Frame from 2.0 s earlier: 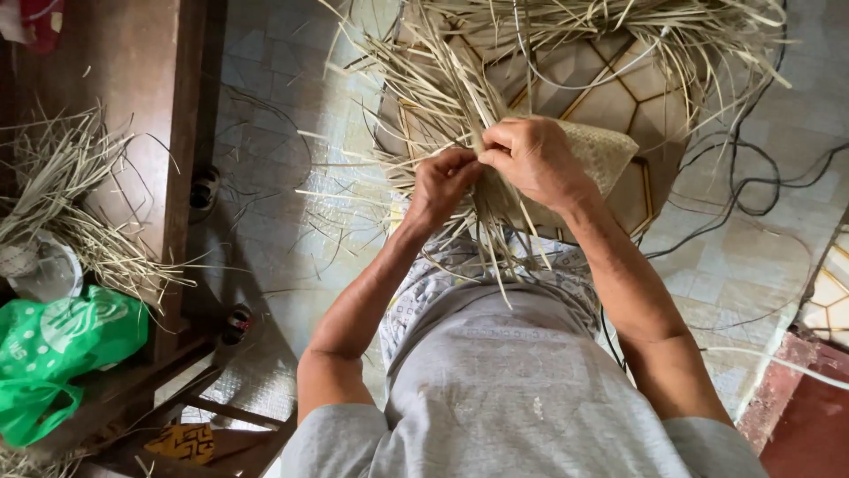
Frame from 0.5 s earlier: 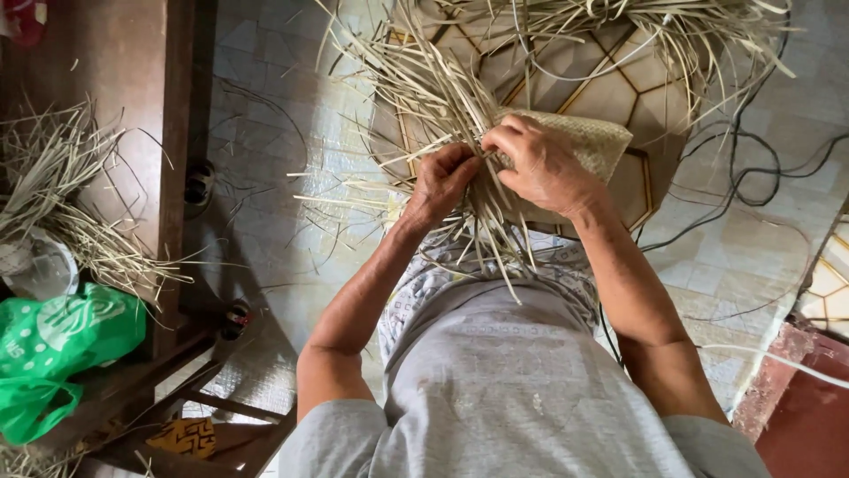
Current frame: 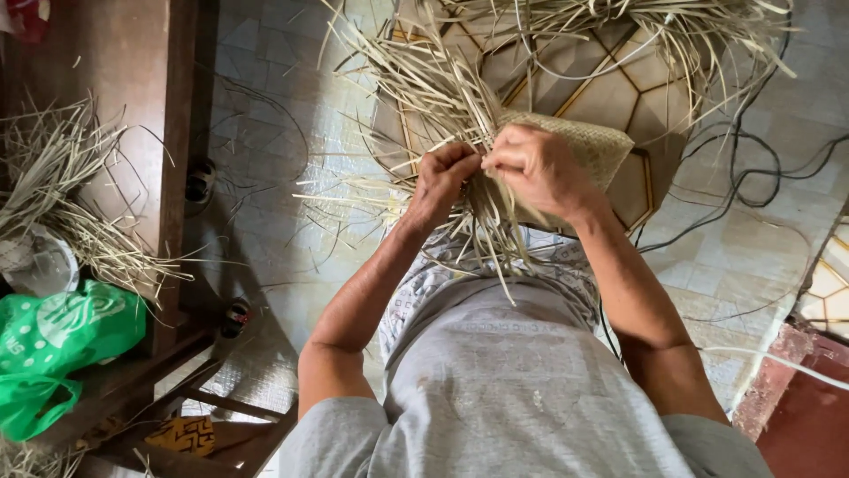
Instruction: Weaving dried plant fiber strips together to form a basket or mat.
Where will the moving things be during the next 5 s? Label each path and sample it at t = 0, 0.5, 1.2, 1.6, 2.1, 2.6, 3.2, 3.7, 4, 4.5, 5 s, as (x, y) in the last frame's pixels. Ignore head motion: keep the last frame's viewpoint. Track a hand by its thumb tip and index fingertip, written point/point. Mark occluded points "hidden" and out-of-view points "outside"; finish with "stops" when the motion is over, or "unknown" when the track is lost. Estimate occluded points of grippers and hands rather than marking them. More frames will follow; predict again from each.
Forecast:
left hand: (479, 161)/(484, 164) (488, 168)/(480, 174) (494, 155)/(489, 171) (497, 172)/(490, 173) (498, 167)/(495, 171) (501, 163)/(486, 174) (496, 164)/(476, 140) (501, 154)/(485, 155) (493, 156)/(483, 152) (499, 164)/(485, 173) (495, 168)/(479, 175)
right hand: (496, 173)/(493, 172) (476, 128)/(479, 135) (499, 166)/(502, 172) (478, 130)/(486, 130) (487, 148)/(492, 140) (499, 186)/(494, 175) (490, 232)/(494, 229) (501, 175)/(492, 153) (496, 159)/(495, 152) (566, 184)/(549, 138) (496, 202)/(502, 204)

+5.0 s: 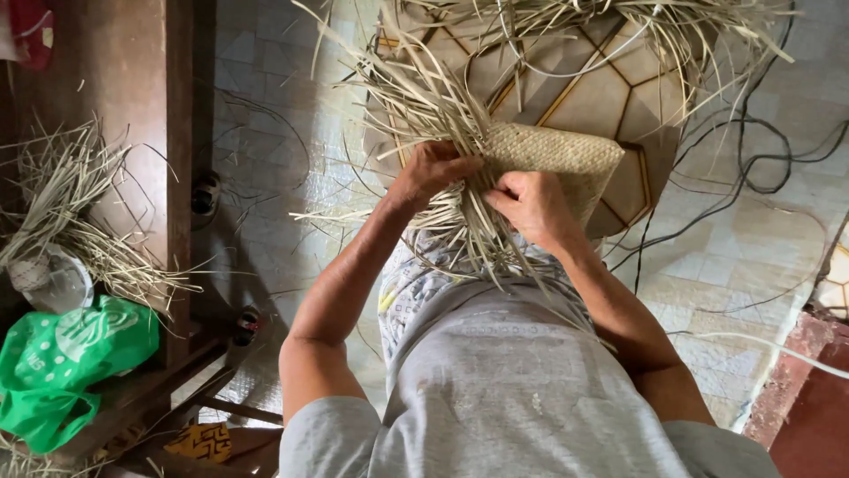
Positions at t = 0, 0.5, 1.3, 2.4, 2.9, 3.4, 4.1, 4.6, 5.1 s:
left hand: (486, 166)/(471, 173) (461, 179)/(462, 174) (468, 183)/(466, 173) (467, 168)/(469, 160) (472, 167)/(470, 169) (476, 166)/(478, 160) (475, 162)/(470, 174) (481, 162)/(471, 175) (482, 171)/(471, 177)
right hand: (488, 199)/(495, 201) (490, 191)/(497, 199) (466, 163)/(465, 152) (459, 163)/(471, 168) (465, 132)/(461, 142) (472, 158)/(475, 145) (481, 173)/(478, 160) (478, 167)/(474, 169) (478, 146)/(480, 146)

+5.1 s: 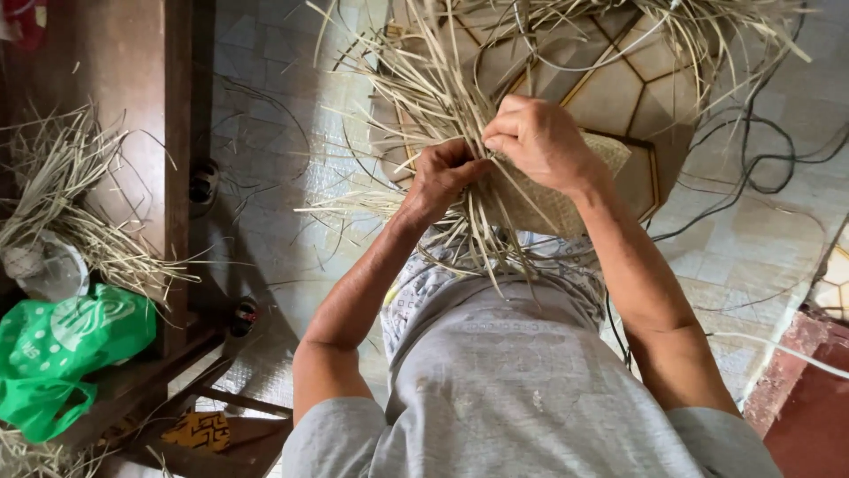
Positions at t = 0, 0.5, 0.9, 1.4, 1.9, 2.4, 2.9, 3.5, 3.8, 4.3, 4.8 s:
left hand: (493, 167)/(481, 173) (488, 156)/(484, 169) (500, 174)/(490, 180) (494, 173)/(483, 177) (492, 164)/(479, 174) (490, 164)/(477, 170) (489, 157)/(474, 151) (489, 162)/(474, 173) (488, 154)/(480, 170) (469, 184)/(472, 170) (472, 181)/(475, 171)
right hand: (489, 142)/(491, 142) (504, 170)/(495, 165) (491, 145)/(495, 149) (491, 151)/(489, 151) (498, 189)/(483, 187) (480, 225)/(482, 233) (495, 168)/(487, 148) (529, 163)/(520, 134) (492, 196)/(504, 207) (494, 193)/(499, 205) (479, 164)/(479, 166)

